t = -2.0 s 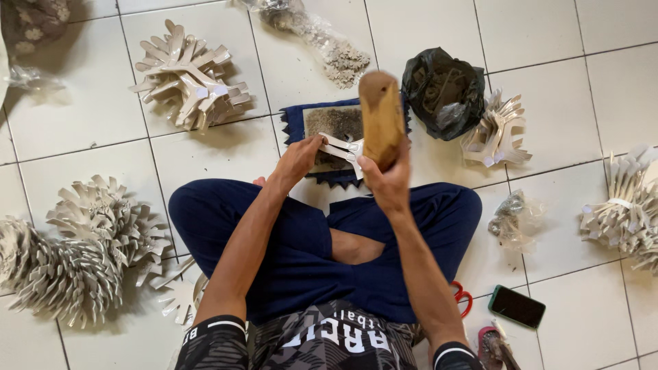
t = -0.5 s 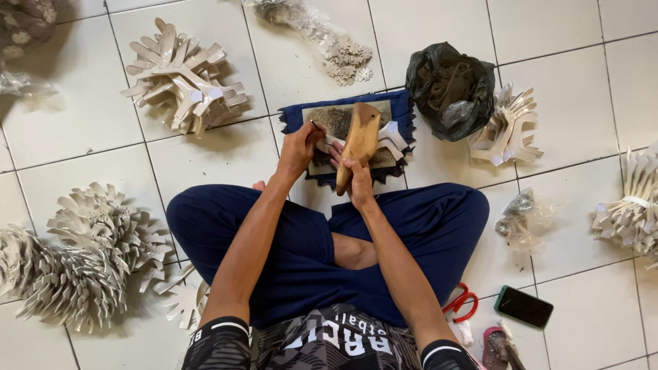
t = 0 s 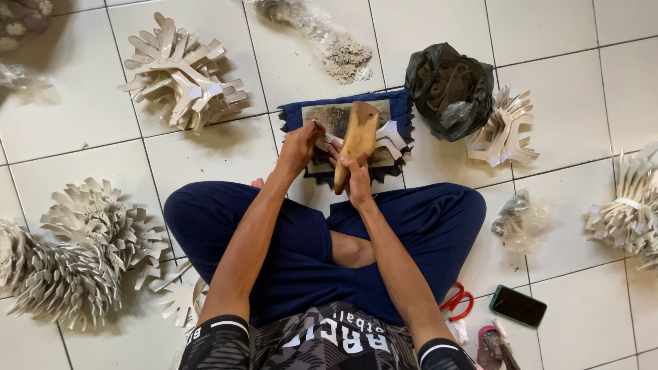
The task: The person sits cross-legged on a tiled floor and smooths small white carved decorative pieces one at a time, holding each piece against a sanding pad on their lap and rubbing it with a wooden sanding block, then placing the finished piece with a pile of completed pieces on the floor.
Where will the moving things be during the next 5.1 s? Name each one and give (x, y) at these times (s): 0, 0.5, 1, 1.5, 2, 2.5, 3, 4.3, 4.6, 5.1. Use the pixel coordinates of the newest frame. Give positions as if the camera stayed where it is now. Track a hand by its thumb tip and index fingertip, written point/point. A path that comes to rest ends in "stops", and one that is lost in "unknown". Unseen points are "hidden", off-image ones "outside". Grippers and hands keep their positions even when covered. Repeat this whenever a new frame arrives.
wooden mallet block: (357, 143) (408, 118) (377, 179) (309, 189) (318, 190) stops
thin metal punch: (317, 125) (321, 129) (327, 131) (277, 108) hidden hidden hidden (387, 161) (409, 166) (382, 160)
white branched cutout piece: (370, 144) (356, 149) (359, 148) (360, 145) (357, 150) (367, 157) (200, 74) (184, 69) stops
white branched cutout piece: (506, 129) (506, 129) (506, 129) (506, 129) (506, 129) (506, 129) (506, 129) (506, 129) (496, 117) (538, 138)
left hand: (318, 131)/(319, 130) (318, 135)/(323, 130) (317, 141)/(329, 129) (283, 114)/(289, 118) (327, 137)/(318, 132) (323, 128)/(315, 126) (189, 94)/(191, 102) (391, 167)/(377, 167) (415, 178)/(397, 179) (390, 169)/(376, 171)
right hand: (344, 159)/(338, 141) (372, 159)/(391, 119) (345, 177)/(362, 158) (321, 212)/(328, 176) (377, 153)/(370, 135) (388, 161)/(382, 148) (232, 84)/(233, 50) (471, 164)/(486, 159) (468, 134)/(493, 125) (515, 150)/(524, 144)

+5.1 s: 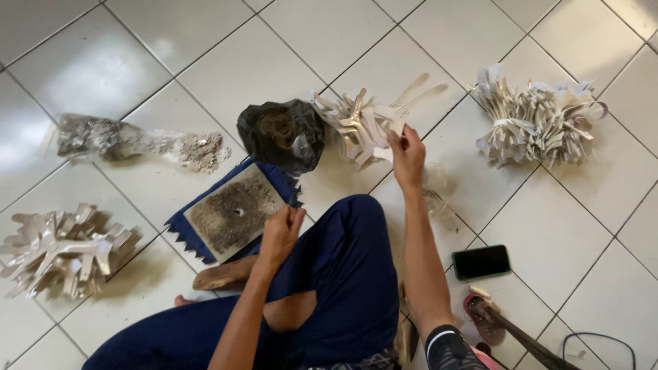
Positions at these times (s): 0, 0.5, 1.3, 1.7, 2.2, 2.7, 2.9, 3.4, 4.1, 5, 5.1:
wooden mallet block: (228, 273) (228, 273) (228, 273) (228, 288) (256, 237) (266, 237) (267, 237) (269, 233) (259, 236) (271, 211) (272, 210)
thin metal punch: (290, 209) (196, 236) (207, 236) (176, 240) (211, 235) (222, 231) (224, 232) (233, 232) (240, 230) (221, 217) (222, 217)
white branched cutout piece: (396, 118) (258, 233) (269, 224) (270, 218) (269, 213) stops
left hand: (302, 212)/(292, 221) (209, 235)/(201, 241) (217, 237)/(219, 240) (187, 244)/(186, 236) (219, 237)/(221, 235) (226, 234)/(229, 230) (225, 236)/(229, 231) (234, 239)/(234, 232) (236, 236)/(239, 225) (226, 220)/(229, 218) (226, 220)/(230, 218)
right hand: (390, 135)/(396, 125) (267, 227)/(270, 223) (268, 228)/(263, 218) (263, 291)/(253, 261) (268, 237)/(252, 230) (274, 240)/(259, 233) (275, 239)/(258, 233) (277, 237)/(260, 233) (269, 258)/(272, 233) (264, 224)/(257, 218) (264, 226)/(256, 218)

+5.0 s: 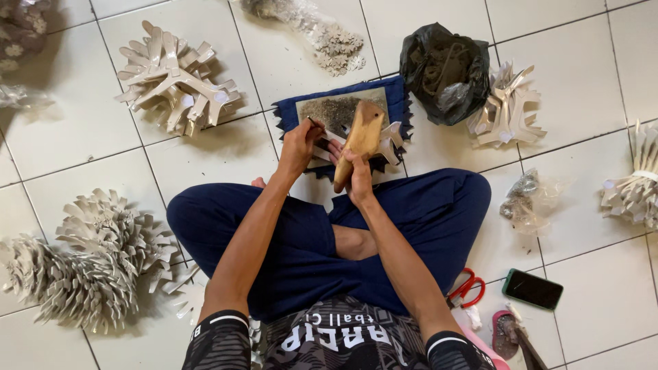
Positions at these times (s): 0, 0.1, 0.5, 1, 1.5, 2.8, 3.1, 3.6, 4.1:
wooden mallet block: (360, 142) (360, 141) (360, 142) (403, 127) (321, 188) (305, 183) stops
thin metal punch: (313, 122) (313, 123) (316, 124) (326, 128) (270, 115) (135, 126) (172, 113) (260, 114) (380, 141)
white branched cutout piece: (360, 143) (360, 142) (360, 143) (356, 152) (359, 148) (199, 71) (174, 77) (179, 78) (179, 78)
left hand: (316, 128)/(319, 128) (316, 129)/(319, 128) (314, 132)/(320, 127) (319, 138)/(328, 128) (269, 114)/(281, 114) (156, 114)/(162, 111) (194, 107)/(196, 110) (265, 121)/(258, 128) (383, 147)/(369, 150)
right hand: (348, 151)/(339, 141) (347, 152)/(338, 141) (348, 153)/(340, 142) (371, 166)/(385, 147) (332, 209)/(335, 174) (230, 91)/(240, 85) (200, 87)/(199, 68) (342, 140)/(347, 133) (475, 119)/(495, 110)

